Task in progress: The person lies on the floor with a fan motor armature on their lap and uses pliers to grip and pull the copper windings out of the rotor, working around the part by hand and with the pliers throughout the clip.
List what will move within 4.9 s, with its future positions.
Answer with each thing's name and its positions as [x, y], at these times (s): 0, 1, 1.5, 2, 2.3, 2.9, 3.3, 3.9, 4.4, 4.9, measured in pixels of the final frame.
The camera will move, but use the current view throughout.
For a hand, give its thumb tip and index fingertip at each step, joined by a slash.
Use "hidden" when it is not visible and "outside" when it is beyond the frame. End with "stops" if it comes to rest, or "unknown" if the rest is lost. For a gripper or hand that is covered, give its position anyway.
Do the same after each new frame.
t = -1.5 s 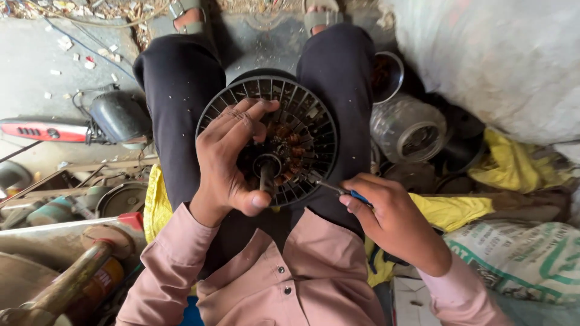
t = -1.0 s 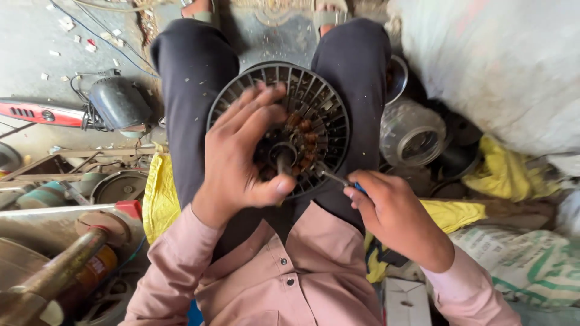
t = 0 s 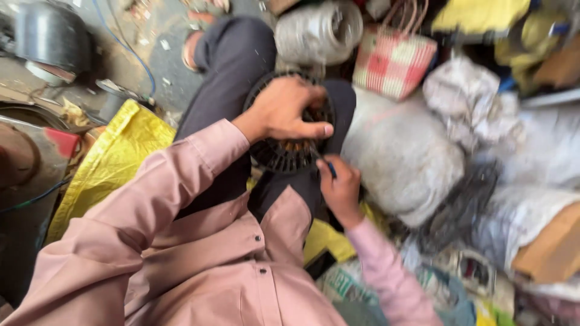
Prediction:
fan motor armature in round black grille: [290, 125] [301, 117] [304, 118] [303, 117] [304, 113] [307, 115] [311, 120] [307, 114] [302, 113] [305, 128]
blue-handled pliers: [325, 163] [311, 159] [309, 154] [312, 161] [313, 161] [309, 163] [306, 163] [317, 151] [308, 160] [329, 179]
left hand: [328, 130]/[306, 104] [325, 135]/[314, 102] [319, 126]/[321, 95] [316, 137]/[305, 110] [314, 134]/[297, 109] [316, 144]/[307, 115] [320, 133]/[307, 110] [320, 131]/[302, 107] [317, 132]/[299, 107] [329, 136]/[310, 104]
right hand: [320, 161]/[325, 160] [291, 162]/[310, 173] [310, 162]/[317, 168] [308, 167]/[309, 172] [305, 181]/[306, 174] [289, 181]/[306, 185] [300, 165]/[310, 171] [320, 163]/[320, 174] [293, 165]/[299, 175] [327, 182]/[327, 182]

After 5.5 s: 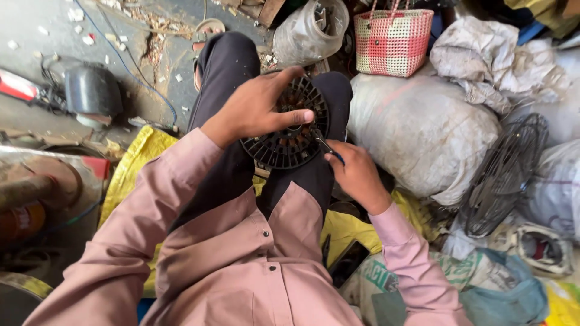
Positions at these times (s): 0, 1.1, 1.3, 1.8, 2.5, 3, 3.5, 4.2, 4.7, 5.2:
fan motor armature in round black grille: [285, 127] [279, 118] [278, 118] [273, 105] [279, 106] [278, 102] [275, 100] [281, 108] [283, 108] [280, 96]
blue-handled pliers: [326, 147] [336, 143] [332, 148] [322, 150] [310, 148] [309, 143] [309, 150] [302, 152] [310, 147] [311, 153]
left hand: [312, 120]/[300, 71] [315, 122]/[293, 105] [312, 123]/[290, 106] [288, 117]/[281, 98] [294, 117]/[282, 100] [286, 118]/[282, 100] [282, 120]/[276, 101] [288, 127]/[283, 105] [291, 123]/[285, 104] [288, 118]/[278, 100]
right hand: [326, 154]/[325, 141] [326, 147]/[324, 140] [323, 149]/[326, 140] [316, 176]/[320, 171] [305, 151]/[318, 156] [308, 154]/[318, 162] [305, 169]/[304, 163] [290, 151]/[309, 158] [311, 152]/[313, 160] [303, 172]/[308, 165]

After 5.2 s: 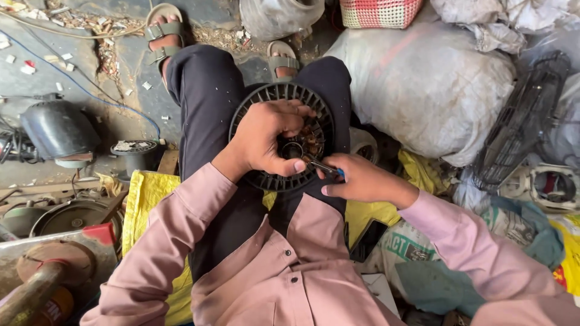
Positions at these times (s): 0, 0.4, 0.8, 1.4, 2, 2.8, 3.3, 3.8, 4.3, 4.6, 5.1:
fan motor armature in round black grille: [285, 138] [286, 137] [287, 149] [285, 151] [284, 150] [299, 151] [307, 140] [313, 126] [307, 147] [288, 161] [286, 168]
blue-handled pliers: [324, 168] [319, 168] [316, 170] [323, 158] [318, 172] [310, 166] [315, 170] [316, 166] [329, 174] [329, 171] [334, 171]
left hand: [302, 166]/[281, 137] [307, 168]/[295, 134] [308, 167]/[290, 136] [311, 165]/[292, 134] [304, 165]/[289, 134] [319, 164]/[291, 132] [319, 168]/[290, 138] [326, 159]/[294, 131] [325, 161]/[300, 125] [316, 167]/[304, 131] [313, 159]/[293, 138]
right hand: [323, 191]/[325, 180] [301, 185]/[321, 188] [316, 177]/[323, 172] [324, 168]/[325, 171] [303, 186]/[313, 185] [324, 175]/[326, 171] [319, 184]/[316, 168] [330, 186]/[328, 158] [339, 179]/[330, 170] [336, 177]/[327, 173] [330, 171]/[330, 165]

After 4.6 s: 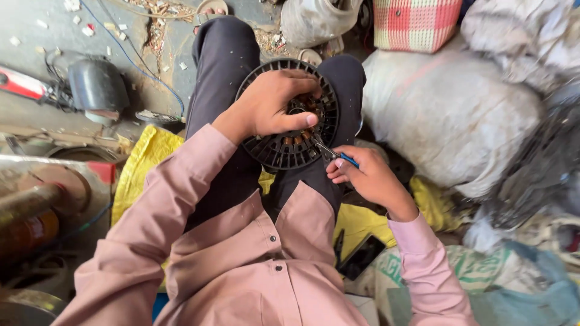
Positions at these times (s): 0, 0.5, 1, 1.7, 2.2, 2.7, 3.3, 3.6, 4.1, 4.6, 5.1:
fan motor armature in round black grille: [289, 116] [286, 126] [283, 113] [286, 103] [293, 103] [291, 102] stops
blue-handled pliers: [332, 153] [336, 147] [338, 143] [327, 143] [322, 142] [327, 137] [322, 145] [318, 143] [324, 140] [325, 142] [322, 144]
left hand: [315, 123]/[313, 94] [313, 113]/[300, 99] [320, 111]/[295, 97] [314, 109]/[299, 87] [313, 111]/[305, 82] [309, 108]/[290, 90] [300, 108]/[286, 90] [304, 119]/[289, 95] [305, 112]/[289, 94] [305, 114]/[297, 94] [310, 114]/[289, 94]
right hand: [338, 160]/[330, 155] [331, 146]/[333, 141] [338, 162]/[330, 151] [314, 165]/[322, 167] [310, 147]/[327, 157] [326, 143]/[333, 153] [311, 167]/[316, 162] [302, 150]/[323, 158] [325, 148]/[330, 157] [321, 150]/[325, 145] [306, 151]/[325, 162]

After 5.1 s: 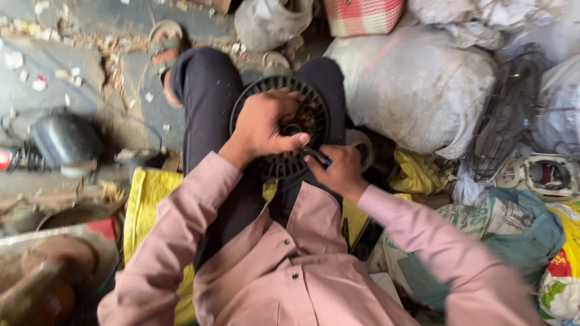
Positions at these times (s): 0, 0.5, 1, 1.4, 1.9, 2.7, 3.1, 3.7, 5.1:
fan motor armature in round black grille: [282, 128] [284, 131] [287, 131] [294, 126] [294, 128] [278, 143] [276, 141] [277, 139] [282, 133]
blue-handled pliers: [316, 156] [310, 156] [305, 162] [322, 168] [313, 159] [320, 161] [322, 164] [315, 158] [318, 162]
left hand: [305, 138]/[279, 120] [302, 135]/[276, 121] [299, 141]/[273, 124] [304, 136]/[276, 121] [310, 136]/[293, 101] [304, 149]/[291, 115] [301, 147]/[291, 116] [303, 141]/[292, 109] [296, 152]/[295, 110]
right hand: [304, 165]/[322, 171] [317, 168]/[317, 155] [312, 178]/[309, 156] [327, 175]/[319, 161] [322, 167]/[313, 155] [320, 162]/[318, 153] [323, 176]/[315, 165] [306, 181]/[322, 178] [312, 184]/[315, 183]

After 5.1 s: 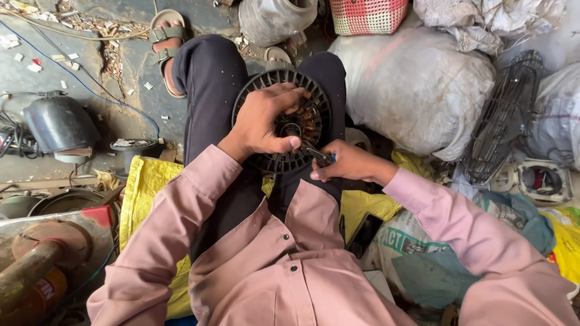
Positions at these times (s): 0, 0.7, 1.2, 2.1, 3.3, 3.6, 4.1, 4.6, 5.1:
fan motor armature in round black grille: [285, 122] [282, 124] [276, 123] [283, 128] [280, 127] [278, 126] [274, 125] [266, 126] [266, 126]
blue-handled pliers: [318, 154] [315, 151] [314, 146] [326, 163] [322, 150] [321, 150] [322, 146] [328, 148] [328, 143]
left hand: [299, 141]/[298, 99] [301, 133]/[297, 95] [304, 133]/[293, 99] [295, 136]/[299, 90] [305, 132]/[281, 111] [306, 132]/[285, 107] [306, 133]/[294, 89] [307, 131]/[291, 99] [309, 125]/[285, 104]
right hand: [312, 176]/[315, 174] [320, 158]/[326, 157] [313, 157]/[318, 155] [315, 160]/[330, 170] [323, 157]/[313, 143] [322, 157]/[314, 143] [324, 156]/[319, 148] [323, 153]/[321, 145] [324, 149]/[316, 145]

